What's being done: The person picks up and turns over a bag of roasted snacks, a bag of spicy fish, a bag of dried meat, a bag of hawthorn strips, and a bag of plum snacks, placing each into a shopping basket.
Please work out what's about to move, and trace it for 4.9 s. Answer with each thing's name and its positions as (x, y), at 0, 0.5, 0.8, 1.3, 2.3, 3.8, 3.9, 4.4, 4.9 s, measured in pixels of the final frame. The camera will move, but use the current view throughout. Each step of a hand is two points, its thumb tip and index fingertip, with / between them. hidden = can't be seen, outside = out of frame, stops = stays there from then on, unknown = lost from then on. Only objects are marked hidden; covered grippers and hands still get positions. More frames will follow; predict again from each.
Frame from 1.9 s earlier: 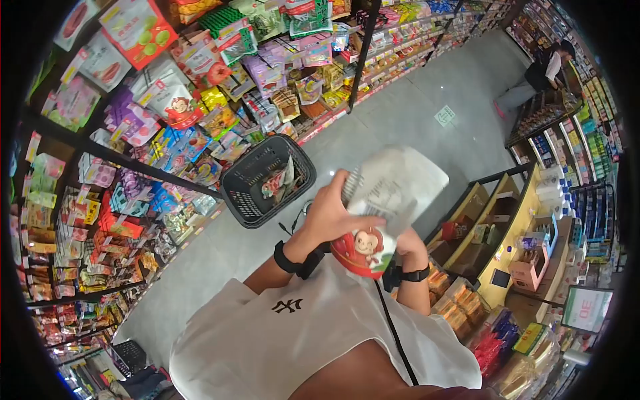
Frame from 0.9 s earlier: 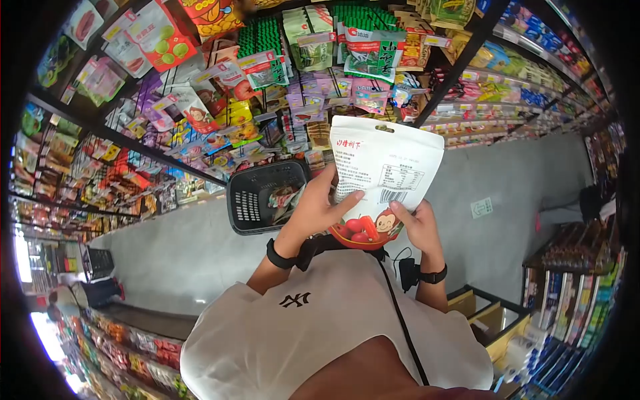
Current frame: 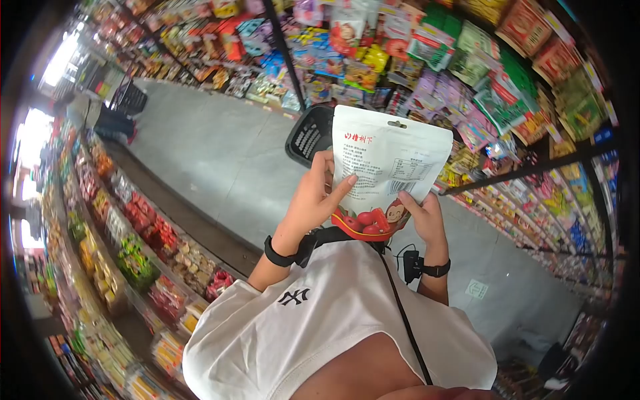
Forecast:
white and red hawthorn snack bag: (383, 172) (309, 168) (299, 162) (312, 119) (331, 128) (326, 144) stops
left hand: (355, 178)/(339, 160) (247, 183)/(236, 177) (243, 169)/(233, 169) (255, 83)/(251, 83) (304, 101)/(298, 99) (326, 170)/(326, 171) (329, 178)/(329, 179) (287, 93)/(293, 92) (184, 119)/(190, 115)
right hand: (402, 192)/(397, 186) (298, 185)/(300, 178) (289, 162)/(292, 159) (322, 101)/(323, 100) (335, 105)/(340, 107) (344, 157)/(342, 159) (347, 152)/(345, 154) (338, 87)/(333, 90) (269, 69)/(267, 71)

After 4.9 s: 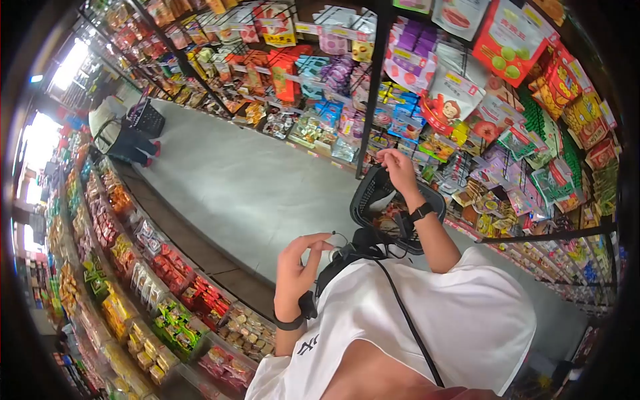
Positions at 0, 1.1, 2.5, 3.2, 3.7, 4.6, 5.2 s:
purple plum snack bag: (411, 63) (418, 71) (308, 134) (328, 313) (388, 334) (493, 331) (517, 368)
left hand: (318, 243)/(324, 235) (294, 77)/(300, 76) (260, 131)/(287, 97) (321, 292)/(336, 281) (383, 303)/(391, 300) (477, 309)/(479, 304) (516, 345)/(513, 341)
right hand: (385, 154)/(379, 154) (412, 88)/(410, 87) (339, 141)/(340, 147) (339, 340)/(343, 323) (367, 350)/(371, 345) (462, 348)/(462, 344) (492, 379)/(489, 374)

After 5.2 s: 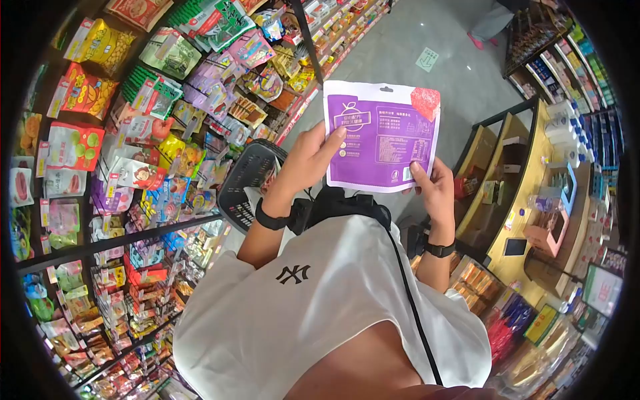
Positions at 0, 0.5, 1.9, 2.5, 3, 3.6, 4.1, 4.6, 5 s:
purple plum snack bag: (381, 136) (379, 65) (333, 62) (278, 155) (231, 172) (275, 179) (284, 183) stops
left hand: (343, 131)/(345, 127) (342, 47)/(343, 46) (322, 52)/(313, 54) (272, 182)/(266, 189) (229, 194)/(226, 192) (270, 194)/(272, 194) (281, 190)/(282, 192) (219, 238)/(216, 235) (239, 326)/(237, 321)
right hand: (413, 163)/(408, 162) (411, 72)/(407, 78) (352, 44)/(361, 48) (251, 101)/(268, 131) (217, 150)/(221, 158) (270, 169)/(273, 170) (283, 164)/(287, 165) (244, 132)/(246, 137) (217, 177)/(221, 182)

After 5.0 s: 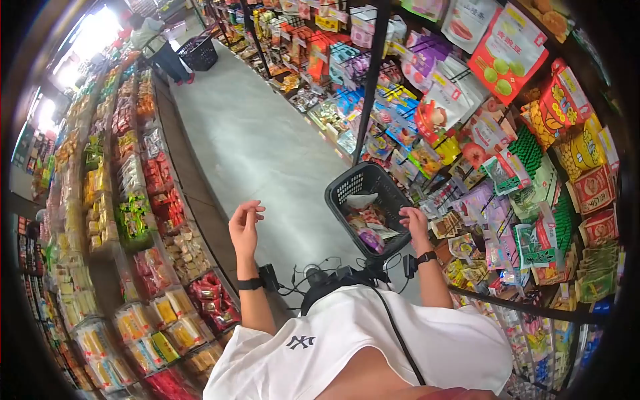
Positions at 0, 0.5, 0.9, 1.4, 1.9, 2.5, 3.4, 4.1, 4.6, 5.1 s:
white and red hawthorn snack bag: (441, 108) (441, 108) (441, 108) (441, 108) (441, 119) (392, 109) (341, 246) (398, 377) (484, 316) (514, 297)
left hand: (252, 207)/(258, 203) (212, 257)/(219, 255) (264, 237)/(272, 231) (296, 136)/(305, 133) (305, 97)/(312, 97) (289, 84)/(295, 86) (319, 239)/(327, 238) (362, 348)/(385, 353) (450, 303)/(476, 284) (479, 298)/(493, 273)
right hand: (409, 209)/(401, 209) (340, 202)/(335, 204) (365, 192)/(364, 190) (442, 134)/(449, 140) (448, 135)/(451, 139) (406, 138)/(408, 142) (325, 288)/(363, 311) (335, 357)/(369, 349) (443, 338)/(448, 324) (486, 318)/(485, 307)

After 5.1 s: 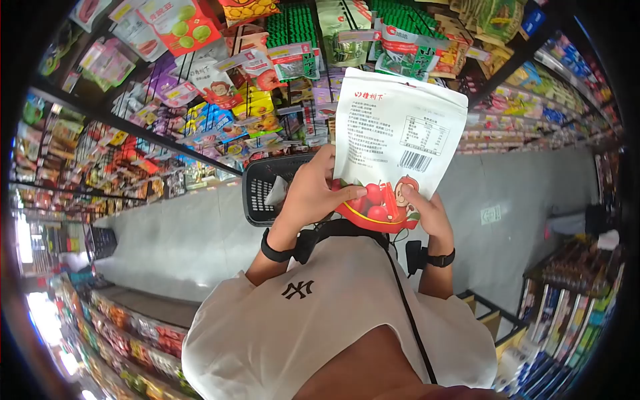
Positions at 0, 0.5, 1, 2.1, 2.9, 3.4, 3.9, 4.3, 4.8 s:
white and red hawthorn snack bag: (394, 150) (400, 155) (267, 234) (136, 255) (116, 253) (139, 262) (229, 295) (250, 272) (254, 192)
left hand: (362, 192)/(349, 157) (392, 197)/(368, 182) (276, 291)/(248, 291) (142, 288)/(135, 286) (117, 283)/(112, 282) (131, 289)/(127, 275) (186, 295)/(177, 274) (209, 276)/(206, 269) (218, 193)/(216, 187)
right hand: (406, 187)/(399, 176) (417, 182)/(408, 176) (307, 243)/(300, 233) (145, 259)/(144, 255) (124, 270)/(125, 265) (144, 286)/(146, 278) (250, 310)/(253, 302) (276, 281)/(278, 273) (278, 199)/(279, 190)

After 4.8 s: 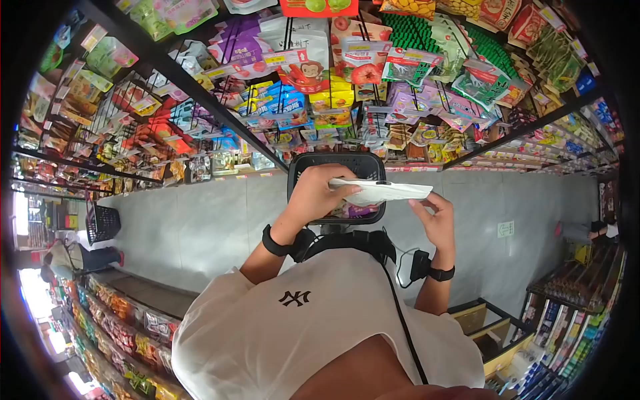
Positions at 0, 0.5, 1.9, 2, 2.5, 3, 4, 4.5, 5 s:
white and red hawthorn snack bag: (380, 192) (390, 168) (354, 198) (354, 198) (354, 198) (354, 198) (354, 198) (354, 198) hidden
left hand: (357, 190)/(353, 182) (376, 168)/(371, 162) (348, 205)/(349, 205) (340, 193)/(341, 190) (300, 230)/(301, 219) (214, 319)/(212, 312) (133, 223)/(133, 217) (121, 203)/(123, 197) (124, 189)/(127, 185)
right hand: (412, 202)/(412, 194) (418, 160)/(417, 158) (383, 197)/(384, 195) (389, 182)/(387, 180) (377, 153)/(371, 150) (230, 265)/(225, 262) (149, 181)/(151, 183) (153, 160)/(154, 160) (168, 153)/(171, 152)

